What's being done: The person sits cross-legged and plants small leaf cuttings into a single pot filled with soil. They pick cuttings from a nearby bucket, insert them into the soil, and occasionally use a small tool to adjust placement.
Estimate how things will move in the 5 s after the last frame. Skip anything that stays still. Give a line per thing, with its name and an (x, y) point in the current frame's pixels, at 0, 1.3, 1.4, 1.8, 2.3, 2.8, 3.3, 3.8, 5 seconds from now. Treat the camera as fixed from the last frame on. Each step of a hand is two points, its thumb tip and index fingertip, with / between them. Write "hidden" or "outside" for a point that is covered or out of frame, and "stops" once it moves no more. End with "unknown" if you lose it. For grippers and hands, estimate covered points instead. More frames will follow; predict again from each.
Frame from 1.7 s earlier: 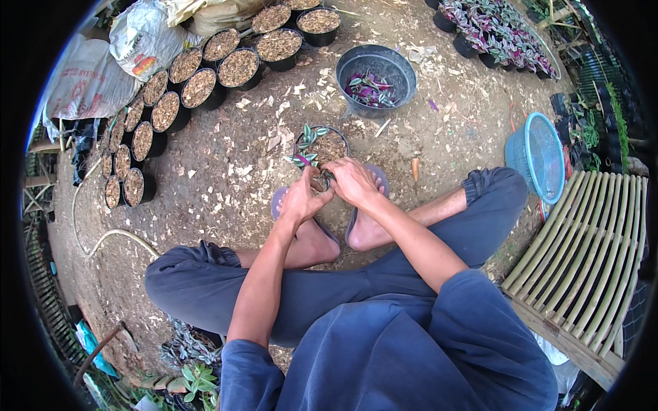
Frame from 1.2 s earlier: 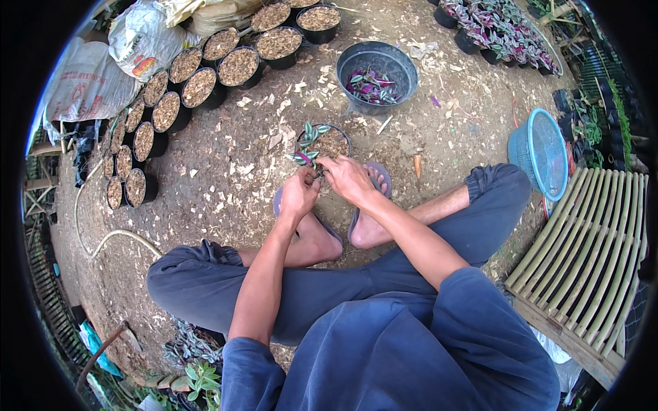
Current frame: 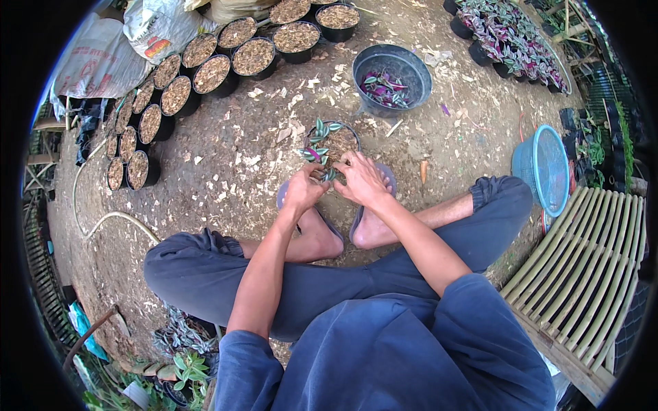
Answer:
small orange wooden dibber: (424, 171) (424, 171) (425, 165) (429, 151) (394, 155) (352, 162) (346, 165) (344, 159) (344, 165)
left hand: (329, 181)/(320, 168) (324, 187)/(318, 167) (323, 187)/(317, 166) (317, 183)/(308, 182) (335, 197)/(321, 180) (323, 187)/(323, 174) (320, 166)/(321, 173) stops
right hand: (337, 183)/(337, 165) (377, 164)/(377, 160) (404, 164)/(406, 160) (421, 164)/(426, 158) (390, 158)/(390, 150) (355, 167)/(353, 152) (353, 168)/(349, 155) stops

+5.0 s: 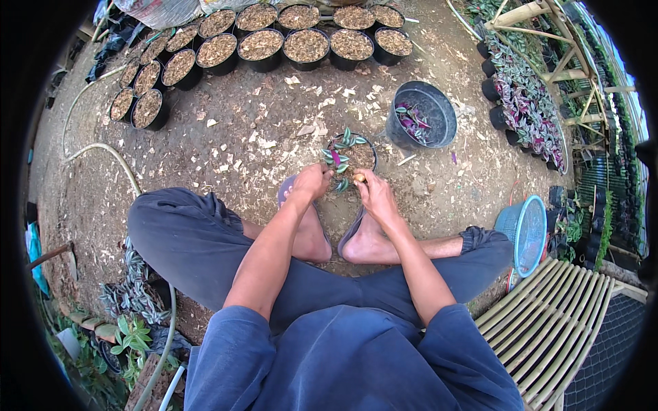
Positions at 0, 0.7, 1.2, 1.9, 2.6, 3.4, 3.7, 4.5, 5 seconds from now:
small orange wooden dibber: (358, 178) (390, 175) (426, 201) stops
striped cutting with two leaves: hidden hidden hidden (415, 135) (449, 113) (432, 154) (440, 150) (418, 123) (388, 96)
left hand: (331, 171)/(324, 175) (330, 172)/(324, 174) (324, 173)/(316, 176) (321, 176)/(313, 180) (319, 180)/(310, 176) (421, 171)/(435, 161) (420, 151)/(435, 146) (387, 123)/(397, 124) (369, 127)/(381, 117)
right hand: (359, 182)/(360, 170) (389, 177)/(393, 164) (438, 183)/(440, 182) (423, 135)/(418, 135) (460, 118)/(456, 115) (466, 173)/(448, 157) (460, 171)/(455, 143) (461, 173)/(469, 143) (461, 177)/(458, 150)

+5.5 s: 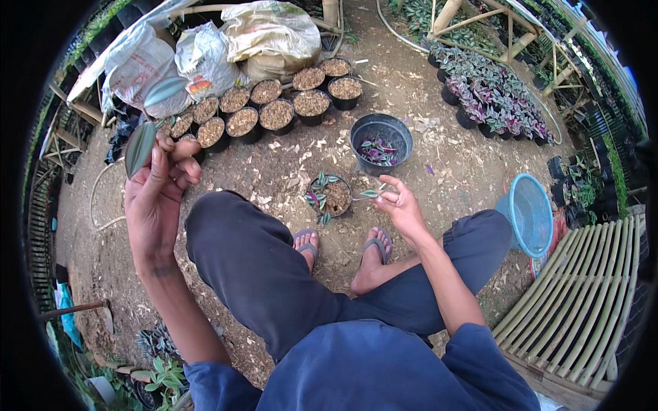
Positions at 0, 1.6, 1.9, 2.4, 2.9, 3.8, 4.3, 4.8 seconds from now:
striped cutting with two leaves: (154, 121) (303, 216) (305, 220) (304, 220) (306, 219) (309, 223) (301, 221) (275, 211)
striped cutting with one leaf: (369, 194) (328, 205) stops
left hand: (156, 154)/(173, 144) (300, 227)/(306, 222) (302, 229)/(308, 223) (302, 231)/(308, 226) (303, 230)/(310, 225) (306, 233)/(312, 228) (300, 232)/(306, 225) (276, 223)/(280, 215)
right hand: (376, 199)/(380, 178) (340, 215)/(347, 203) (335, 216)/(341, 205) (340, 212)/(343, 208) (341, 216)/(344, 213) (340, 217)/(342, 207) (337, 220)/(342, 210) (336, 221)/(341, 212)

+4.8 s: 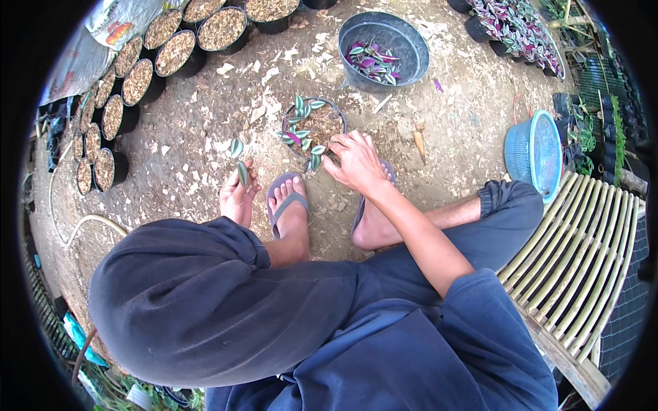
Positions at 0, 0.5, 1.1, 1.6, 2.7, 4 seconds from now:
small orange wooden dibber: (419, 144) (419, 144) (419, 144) (414, 138) (347, 142) (339, 141)
striped cutting with two leaves: (240, 160) (153, 174) (87, 187) (115, 176) (362, 174) (359, 173)
left hand: (244, 177)/(247, 162) (170, 189)/(169, 169) (100, 200)/(96, 182) (135, 198)/(137, 180) (344, 182)/(343, 178) (344, 179)/(342, 173)
right hand: (325, 159)/(329, 145) (328, 161)/(330, 153) (339, 152)/(336, 144) (411, 143)/(419, 138) (348, 145)/(350, 131) (342, 141)/(342, 130)

